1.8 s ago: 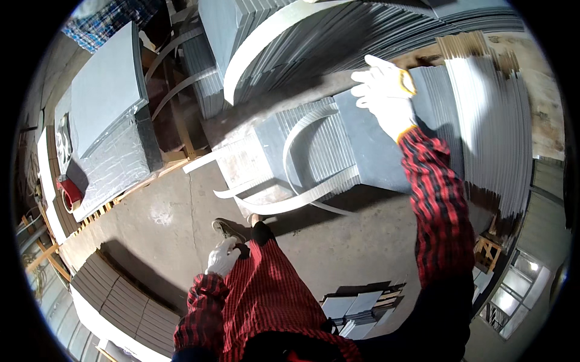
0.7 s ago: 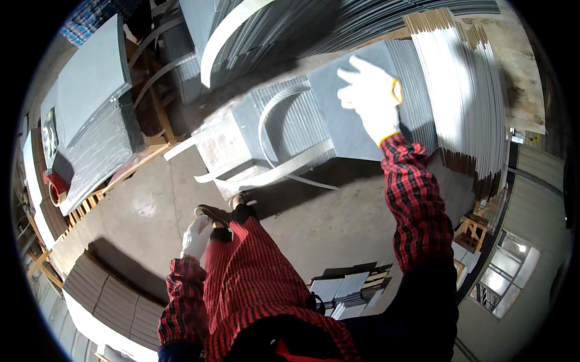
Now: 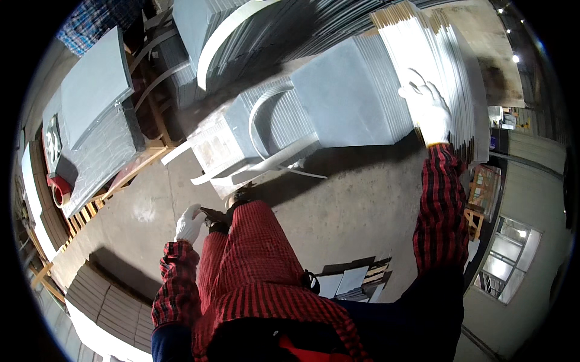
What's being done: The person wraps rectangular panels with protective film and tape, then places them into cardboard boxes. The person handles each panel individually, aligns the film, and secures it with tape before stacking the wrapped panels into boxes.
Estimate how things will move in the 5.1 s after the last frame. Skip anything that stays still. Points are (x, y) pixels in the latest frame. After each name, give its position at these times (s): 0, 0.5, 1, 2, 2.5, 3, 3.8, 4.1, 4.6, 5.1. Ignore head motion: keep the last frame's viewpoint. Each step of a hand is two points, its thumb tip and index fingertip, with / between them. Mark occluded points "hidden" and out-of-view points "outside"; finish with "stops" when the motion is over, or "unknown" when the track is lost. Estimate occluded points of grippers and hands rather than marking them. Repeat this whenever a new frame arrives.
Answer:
white work glove with yellow cuff: (413, 89) (405, 107) stops
gray square panel: (339, 98) (339, 98) (337, 95) (320, 106) (233, 177) (164, 220) (133, 193) (124, 177) (103, 117) (102, 106)
left hand: (204, 214)/(199, 206) (204, 209)/(200, 199) (203, 205)/(198, 195) (201, 208)/(196, 198) (168, 204)/(182, 194) (131, 266)/(138, 258) (91, 232)/(95, 220) (66, 212)/(69, 199) (43, 165)/(47, 155) (42, 150)/(42, 142)
right hand: (407, 100)/(401, 90) (384, 127)/(393, 108) (371, 127)/(391, 114) (327, 124)/(343, 124) (282, 173)/(278, 170) (171, 203)/(169, 202) (138, 166)/(137, 167) (140, 134)/(141, 142) (148, 74)/(157, 67) (132, 60)/(134, 60)

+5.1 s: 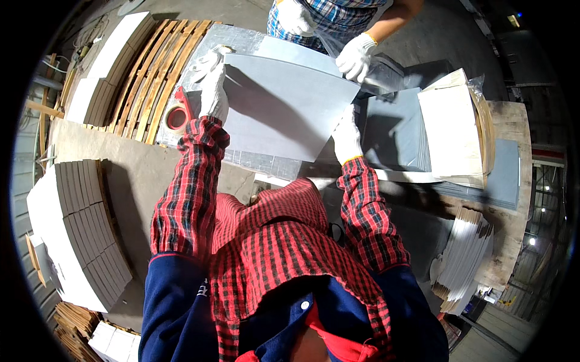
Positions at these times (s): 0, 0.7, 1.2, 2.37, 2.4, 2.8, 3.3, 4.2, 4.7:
gray square panel: (281, 106) (280, 105) (271, 159) (266, 192) (265, 191) (266, 177) (275, 168) (349, 169) (335, 126)
left hand: (210, 70)/(216, 63) (222, 71)/(220, 62) (187, 123)/(201, 130) (174, 180)/(195, 188) (175, 178)/(195, 187) (184, 150)/(197, 163) (197, 109)/(210, 118) (292, 97)/(299, 78) (250, 125)/(259, 111)
right hand: (341, 115)/(337, 112) (334, 108)/(334, 108) (335, 154)/(320, 155) (320, 181)/(314, 169) (318, 180)/(311, 169) (312, 177)/(304, 166) (323, 208)/(316, 188) (371, 220)/(371, 218) (371, 163)/(369, 157)

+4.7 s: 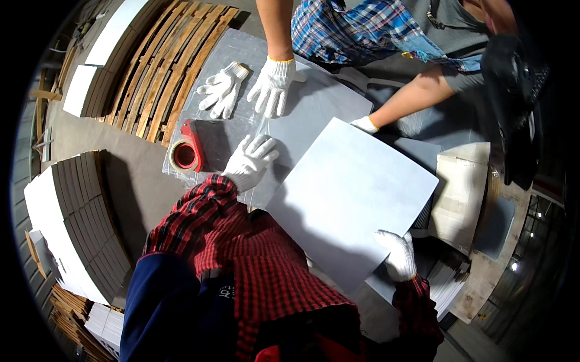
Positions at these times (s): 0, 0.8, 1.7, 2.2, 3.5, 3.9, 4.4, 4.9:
gray square panel: (352, 197) (332, 138) (312, 131) (304, 125) (310, 124) (308, 123) stops
stack of gray panels: (310, 113) (310, 113) (310, 113) (310, 113) (310, 113) (310, 113) (313, 126) (320, 126)
left hand: (264, 166)/(275, 153) (241, 166)/(252, 158) (249, 172)/(256, 171) (250, 169)/(255, 167) (254, 141)/(256, 138) (259, 142)/(257, 137) (279, 158)/(271, 133) (262, 153)/(250, 130)
right hand: (375, 244)/(375, 235) (370, 159)/(364, 155) (354, 134)/(350, 127) (334, 123)/(340, 107) (328, 163)/(345, 167) (327, 162)/(344, 167) (339, 160)/(333, 154) (328, 170)/(339, 167)

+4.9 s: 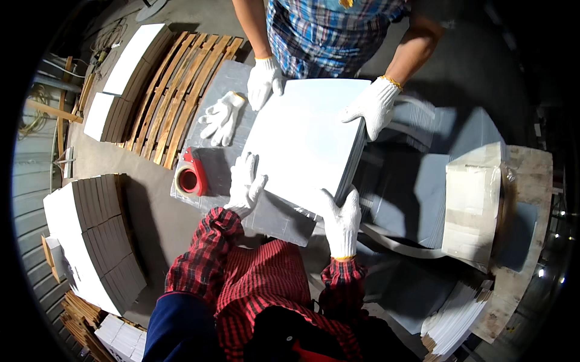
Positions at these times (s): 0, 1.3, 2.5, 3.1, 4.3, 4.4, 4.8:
gray square panel: (306, 141) (239, 109) (239, 102) (257, 127) stops
stack of gray panels: (315, 148) (251, 118) (239, 117) (267, 129) stops
left hand: (264, 178)/(253, 156) (275, 143)/(286, 140) (266, 138)/(267, 136) (278, 119)/(280, 113) (372, 344)/(372, 339) (384, 347)/(383, 341) (422, 352)/(427, 340)
right hand: (322, 191)/(336, 188) (282, 192)/(295, 174) (217, 274)/(210, 273) (270, 273)/(273, 268) (358, 353)/(362, 349) (377, 357)/(380, 353) (439, 356)/(441, 360)

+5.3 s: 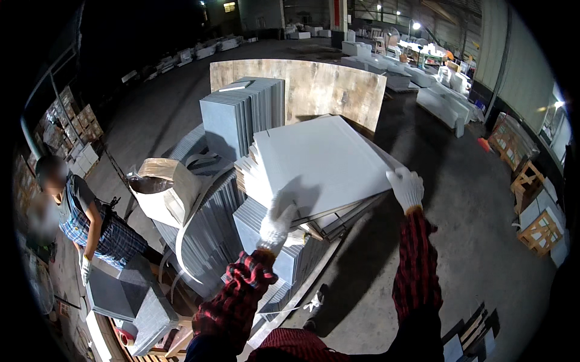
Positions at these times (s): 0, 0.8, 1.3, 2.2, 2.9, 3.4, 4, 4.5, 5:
white cardboard box: (322, 165) (325, 175) (321, 167) (146, 357) (130, 348) (109, 315) (106, 311) (113, 313) (109, 322)
left hand: (291, 209)/(280, 194) (309, 251)/(311, 236) (307, 213)/(304, 199) outside outside (90, 328)/(94, 328) (88, 318)/(83, 305) (103, 321)/(93, 307) (98, 339)/(91, 324)
right hand: (389, 175)/(398, 176) (347, 216)/(348, 206) (338, 213)/(335, 207) (197, 330)/(190, 308) (136, 307)/(138, 289) (114, 281)/(115, 269) (109, 292)/(112, 285) (121, 304)/(108, 287) (110, 303)/(115, 301)

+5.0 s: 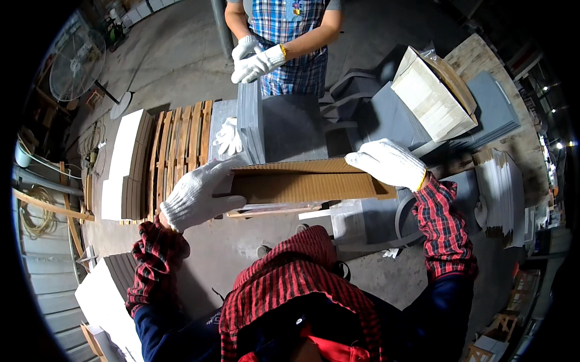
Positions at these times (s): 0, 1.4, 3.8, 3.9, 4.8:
white cardboard box: (304, 183) (299, 172) (384, 94) (384, 90) (343, 139)
left hand: (240, 203)/(238, 164) (267, 170)/(256, 162) (301, 111)/(311, 109) (289, 104)/(298, 101) (256, 70)/(278, 77)
right hand: (357, 162)/(354, 161) (346, 166)/(350, 146) (392, 199)/(395, 186) (391, 196)/(391, 183) (287, 207)/(295, 203)

